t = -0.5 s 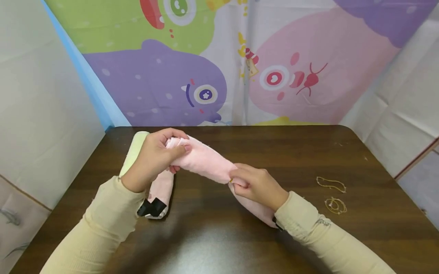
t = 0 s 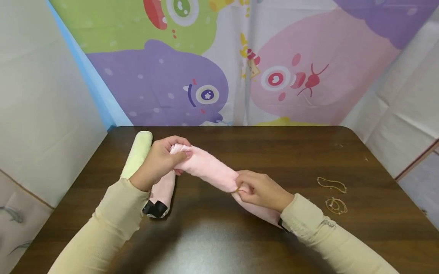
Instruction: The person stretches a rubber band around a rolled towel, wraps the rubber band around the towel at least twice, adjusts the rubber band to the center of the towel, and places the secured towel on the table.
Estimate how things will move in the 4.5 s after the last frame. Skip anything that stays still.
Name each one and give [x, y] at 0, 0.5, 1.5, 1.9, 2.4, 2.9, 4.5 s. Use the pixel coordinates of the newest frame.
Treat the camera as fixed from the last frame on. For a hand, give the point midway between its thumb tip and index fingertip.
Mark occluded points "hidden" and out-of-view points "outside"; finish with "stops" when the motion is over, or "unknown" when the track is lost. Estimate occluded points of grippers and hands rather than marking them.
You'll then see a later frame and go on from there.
plain pink rolled towel: [230, 181] [234, 181] [240, 166] [240, 164] [240, 153] [239, 148] [236, 147]
yellow rubber band: [236, 190] [233, 180] [238, 165] [238, 165] [238, 153] [238, 148] [238, 148]
left hand: [191, 152] [185, 153] [189, 158] [191, 157] [194, 150] [193, 143] [162, 151]
right hand: [235, 186] [260, 196] [285, 163] [278, 165] unknown

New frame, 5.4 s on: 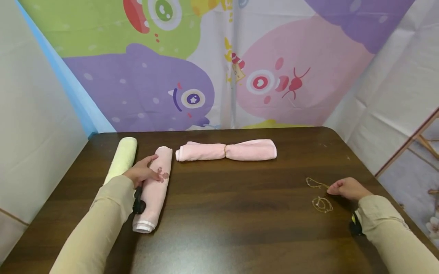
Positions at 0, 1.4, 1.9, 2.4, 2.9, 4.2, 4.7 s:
pink rolled towel with flower print: [154, 189] [207, 213] [208, 212] [211, 193] [212, 186] [209, 191] [206, 206]
yellow rubber band: [318, 183] [258, 169] [234, 163] [235, 148] [236, 148] hidden [227, 159]
left hand: [161, 167] [228, 190] [229, 177] [227, 166] [225, 166] [226, 175] [225, 178]
right hand: [323, 189] [251, 158] [239, 161] [250, 154] [247, 159] unknown

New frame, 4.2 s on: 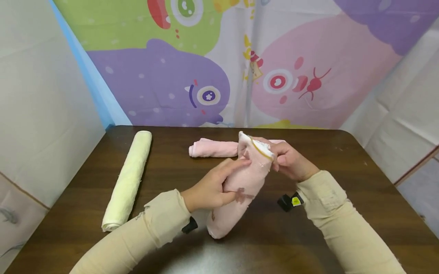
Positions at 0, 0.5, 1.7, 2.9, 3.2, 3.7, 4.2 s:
pink rolled towel with flower print: [239, 189] [236, 202] [240, 219] [234, 205] [227, 195] [227, 195] [225, 193]
yellow rubber band: hidden [253, 157] hidden [243, 162] [242, 157] [240, 157] [244, 160]
left hand: [241, 174] [240, 177] [245, 196] [236, 162] [226, 153] [225, 150] [222, 148]

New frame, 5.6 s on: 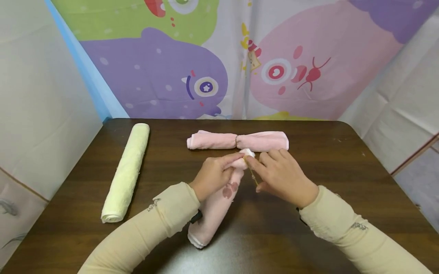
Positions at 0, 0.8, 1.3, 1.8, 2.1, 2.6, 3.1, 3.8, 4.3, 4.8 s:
pink rolled towel with flower print: [221, 198] [224, 202] [225, 203] [230, 202] [232, 199] [241, 178] [253, 182] [255, 181] [256, 194] [254, 197]
yellow rubber band: [250, 169] [258, 183] [263, 181] [254, 176] [254, 167] [238, 140] [235, 156] [231, 160] [228, 168] [227, 175]
left hand: [234, 159] [243, 175] [243, 182] [241, 171] [241, 165] [229, 146] [227, 156] [222, 159] stops
right hand: [249, 173] [256, 184] [256, 182] [249, 175] [250, 162] [238, 184] [260, 192] [251, 171] [230, 163] [232, 168]

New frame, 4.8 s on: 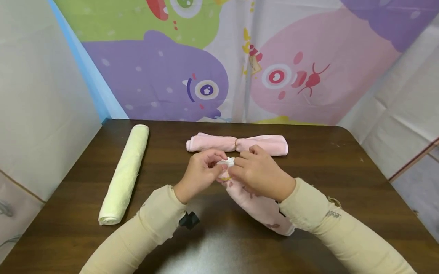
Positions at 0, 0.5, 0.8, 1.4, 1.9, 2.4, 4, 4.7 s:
pink rolled towel with flower print: [254, 200] [252, 201] [254, 202] [251, 212] [253, 218] [245, 209] [234, 202] [243, 201]
yellow rubber band: [227, 178] [236, 185] [241, 182] [226, 189] [225, 193] [234, 197] [237, 198] [230, 178]
left hand: [223, 163] [224, 163] [232, 181] [228, 174] [228, 174] [221, 170] [215, 165] [218, 165]
right hand: [232, 171] [237, 182] [239, 177] [230, 181] [231, 192] [242, 198] [243, 206] [233, 173]

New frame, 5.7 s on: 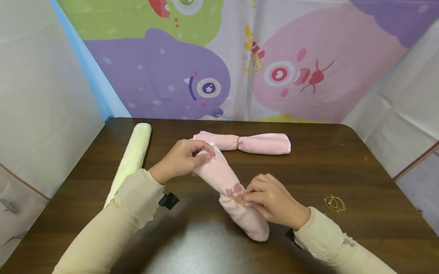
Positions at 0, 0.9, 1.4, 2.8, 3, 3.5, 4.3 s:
pink rolled towel with flower print: [233, 194] [239, 195] [234, 198] [234, 181] [233, 174] [229, 174] [236, 190]
yellow rubber band: [235, 199] [232, 188] [226, 192] [234, 179] [234, 172] [231, 175] [236, 192]
left hand: [211, 156] [224, 160] [222, 163] [206, 162] [205, 157] [209, 158] [215, 167]
right hand: [239, 198] [232, 182] [226, 189] [237, 177] [234, 171] [231, 173] [236, 183]

